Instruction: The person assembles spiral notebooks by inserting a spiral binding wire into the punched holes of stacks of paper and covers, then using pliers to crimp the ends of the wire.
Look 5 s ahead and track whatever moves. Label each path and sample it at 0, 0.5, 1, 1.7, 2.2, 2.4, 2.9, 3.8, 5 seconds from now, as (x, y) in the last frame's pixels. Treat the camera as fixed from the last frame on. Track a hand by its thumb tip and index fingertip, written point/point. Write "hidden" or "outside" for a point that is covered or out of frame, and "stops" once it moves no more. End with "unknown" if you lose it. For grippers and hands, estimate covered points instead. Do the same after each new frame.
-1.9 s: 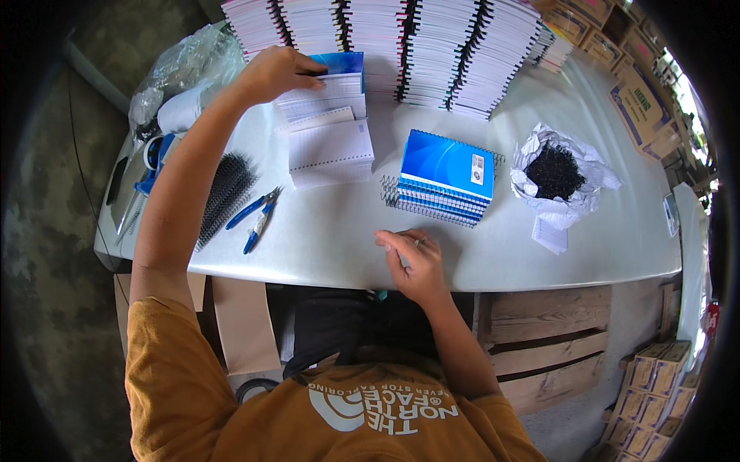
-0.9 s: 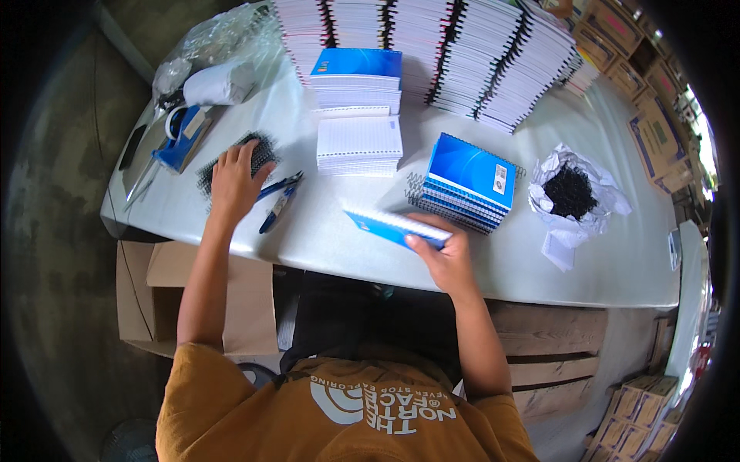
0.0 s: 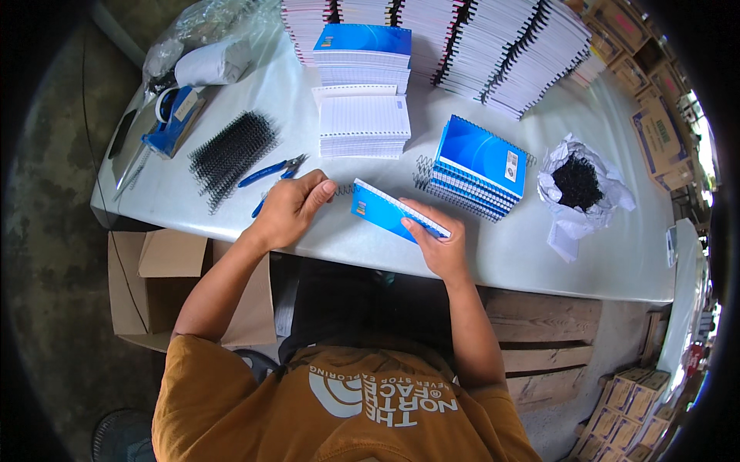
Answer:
blue-covered notebook: (395, 214) (392, 217) (373, 251) (379, 248) (370, 235) (374, 233) (378, 228) (486, 156) (486, 156)
black spiral wire: (342, 189) (325, 187) (320, 214) (333, 207) (342, 214) (346, 218) (352, 217) (472, 176) (472, 176)
left hand: (334, 187)/(325, 198) (339, 200)/(343, 179) (357, 274)/(333, 204) (370, 313)/(375, 243) (388, 269)/(399, 235) (394, 262)/(405, 242) (409, 248)/(421, 232) (357, 126)/(364, 105) (351, 47)/(354, 37)
right hand: (403, 222)/(403, 203) (401, 226)/(398, 206) (378, 251)/(372, 232) (372, 251)/(388, 207) (373, 243)/(408, 189) (370, 245)/(412, 187) (389, 236)/(419, 194) (409, 225)/(413, 196) (392, 228)/(389, 207)

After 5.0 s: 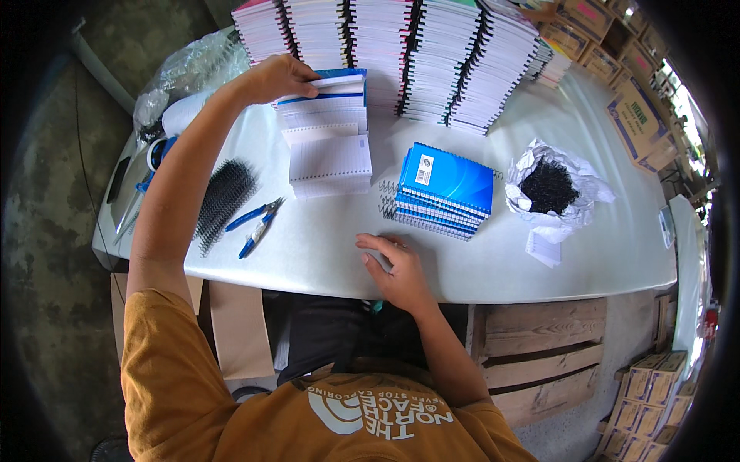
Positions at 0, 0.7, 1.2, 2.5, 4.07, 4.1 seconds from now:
blue-covered notebook: (321, 85) (360, 239) (352, 252) (358, 245) (344, 258) (344, 261)
black spiral wire: hidden hidden hidden (297, 219) (336, 248) (335, 252)
left hand: (313, 92)/(316, 81) (326, 250)/(319, 219) (235, 187)/(227, 185) (309, 226)/(306, 218) (370, 337)/(369, 283) (370, 332)/(370, 281)
right hand: (365, 259)/(361, 239) (373, 248)/(386, 212) (366, 257)/(369, 247) (367, 251)/(361, 233) (356, 273)/(351, 250) (357, 272)/(351, 248)

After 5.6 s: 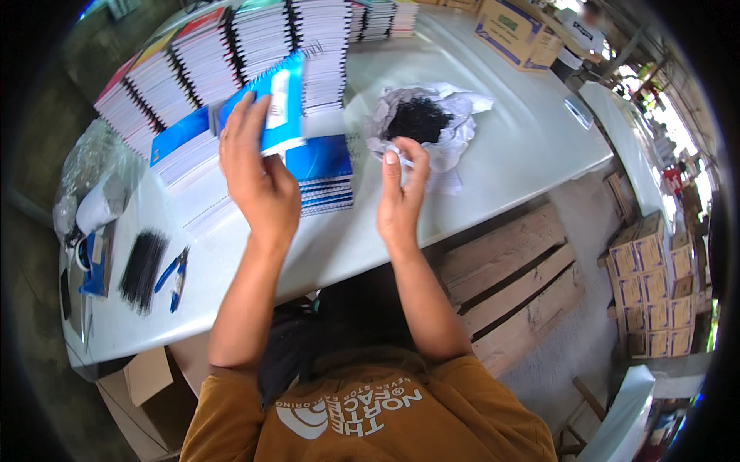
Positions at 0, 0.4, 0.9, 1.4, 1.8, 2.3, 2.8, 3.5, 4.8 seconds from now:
blue-covered notebook: (266, 107) (303, 155) stops
green notebook cover: hidden hidden hidden (551, 121) (551, 121) (532, 129) (450, 199) (288, 249) (266, 246)
small stack of white punched pages: (444, 179) (444, 179) (443, 192) (414, 216) (401, 233) (406, 233) (407, 239) (273, 235) (258, 239)
black spiral wire: (272, 72) (305, 133) stops
left hand: (288, 143)/(279, 113) (417, 200)/(407, 173) (435, 224)/(433, 182) (382, 260)/(401, 238) (378, 283)/(391, 259) (397, 281)/(395, 263) (389, 281)/(406, 261) (270, 255)/(259, 233) (217, 251)/(224, 266)
right hand: (388, 158)/(402, 143) (419, 205)/(439, 184) (447, 187)/(440, 177) (505, 144)/(523, 134) (518, 127)/(547, 123) (512, 143)/(530, 137) (449, 238)/(445, 210) (312, 244)/(312, 232) (283, 247)/(272, 232)

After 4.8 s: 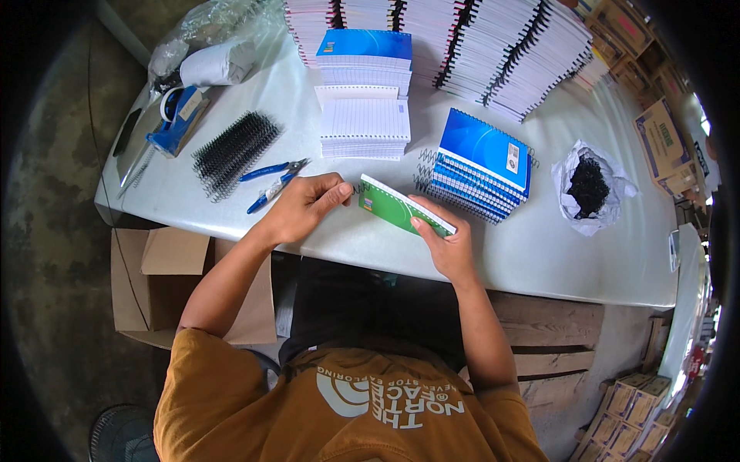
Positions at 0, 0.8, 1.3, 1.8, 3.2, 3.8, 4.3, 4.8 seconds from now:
green notebook cover: (402, 210) (398, 222) (393, 220) (392, 218) (350, 258) (336, 226) (328, 225) (340, 234)
small stack of white punched pages: (408, 203) (402, 218) (398, 216) (398, 212) (353, 257) hidden hidden hidden
black spiral wire: (350, 189) (350, 192) (343, 190) (340, 187) (324, 235) (329, 217) (328, 214) (338, 232)
left hand: (348, 186)/(339, 202) (347, 197)/(344, 194) (345, 191)/(350, 193) (348, 197)/(348, 184) (353, 286)/(326, 216) (371, 274)/(373, 231) (375, 268)/(385, 232) (373, 252)/(383, 235)
right hand: (415, 220)/(411, 198) (408, 232)/(401, 211) (405, 232)/(397, 208) (402, 228)/(397, 204) (358, 256)/(343, 228) (354, 247)/(347, 225) (347, 254)/(345, 231) (348, 251)/(346, 231)

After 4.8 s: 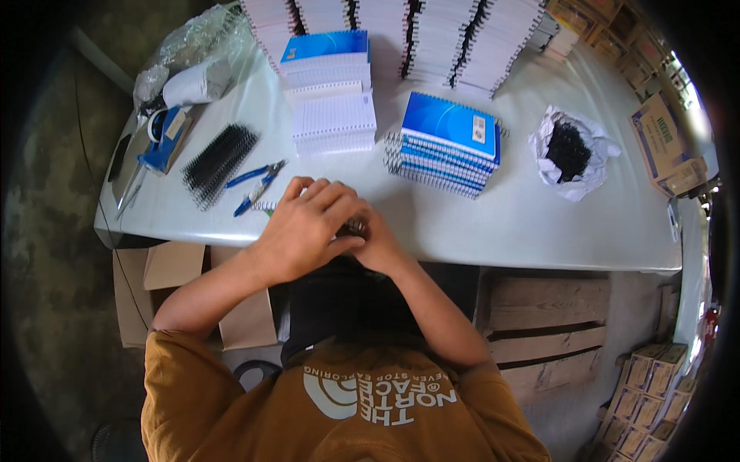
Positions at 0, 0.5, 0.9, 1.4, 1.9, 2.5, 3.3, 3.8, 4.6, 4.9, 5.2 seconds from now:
green notebook cover: (318, 224) (338, 224) (353, 223) (371, 223) (384, 237) (384, 237) (379, 239) (516, 217) (497, 113) outside outside
blue-handled pliers: (258, 184) (258, 184) (258, 184) (266, 187) (320, 261) (323, 258) (282, 195) (281, 180) stops
black spiral wire: (310, 218) (308, 217) (301, 224) (356, 234) (356, 248) (356, 248) (359, 255) (533, 208) (497, 57) hidden hidden
left hand: (350, 237)/(356, 218) (346, 231)/(351, 218) (342, 239)/(350, 218) (271, 202)/(253, 176) (316, 242)/(352, 264) (317, 238)/(343, 270) (279, 216)/(276, 191) (345, 211)/(358, 200) (339, 202)/(337, 189) stops
right hand: (329, 241)/(325, 222) (330, 229)/(327, 218) (332, 236)/(325, 223) (400, 248)/(368, 226) (409, 263)/(373, 244) (410, 265)/(374, 247) (403, 267)/(373, 248) (521, 243)/(529, 224) (543, 99)/(535, 93) outside outside

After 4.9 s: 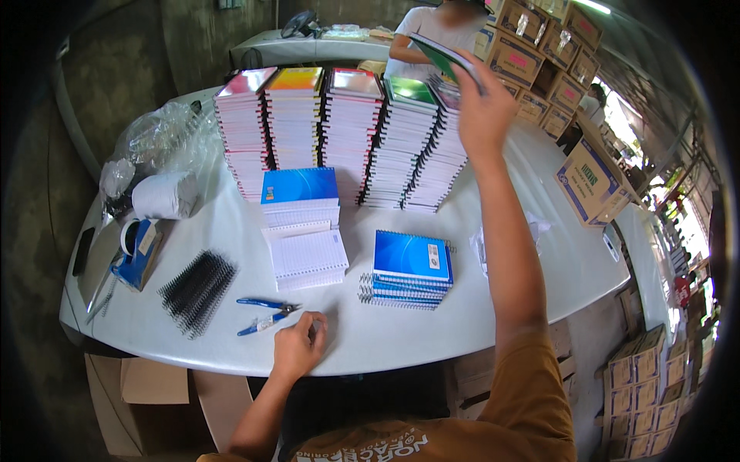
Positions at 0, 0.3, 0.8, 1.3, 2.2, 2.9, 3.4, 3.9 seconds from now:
blue-covered notebook: (299, 185) (299, 185) (299, 185) (299, 185) (299, 185) (302, 184) (296, 166) (350, 334)
green notebook cover: (445, 61) (405, 87) (407, 90) (407, 90) hidden hidden hidden hidden
left hand: (322, 328)/(320, 321) (322, 329)/(319, 322) (297, 327)/(297, 313) (323, 372)/(298, 333) (301, 246)/(301, 225) (296, 200)/(298, 183) (291, 174)/(290, 160) (218, 278)/(199, 265)
right hand: (459, 72)/(458, 60) (391, 95)/(398, 92) (303, 315)/(290, 287) (462, 254)/(452, 265) (387, 334)/(383, 325) (378, 339)/(374, 331) (385, 336)/(378, 324) (363, 339)/(354, 325)

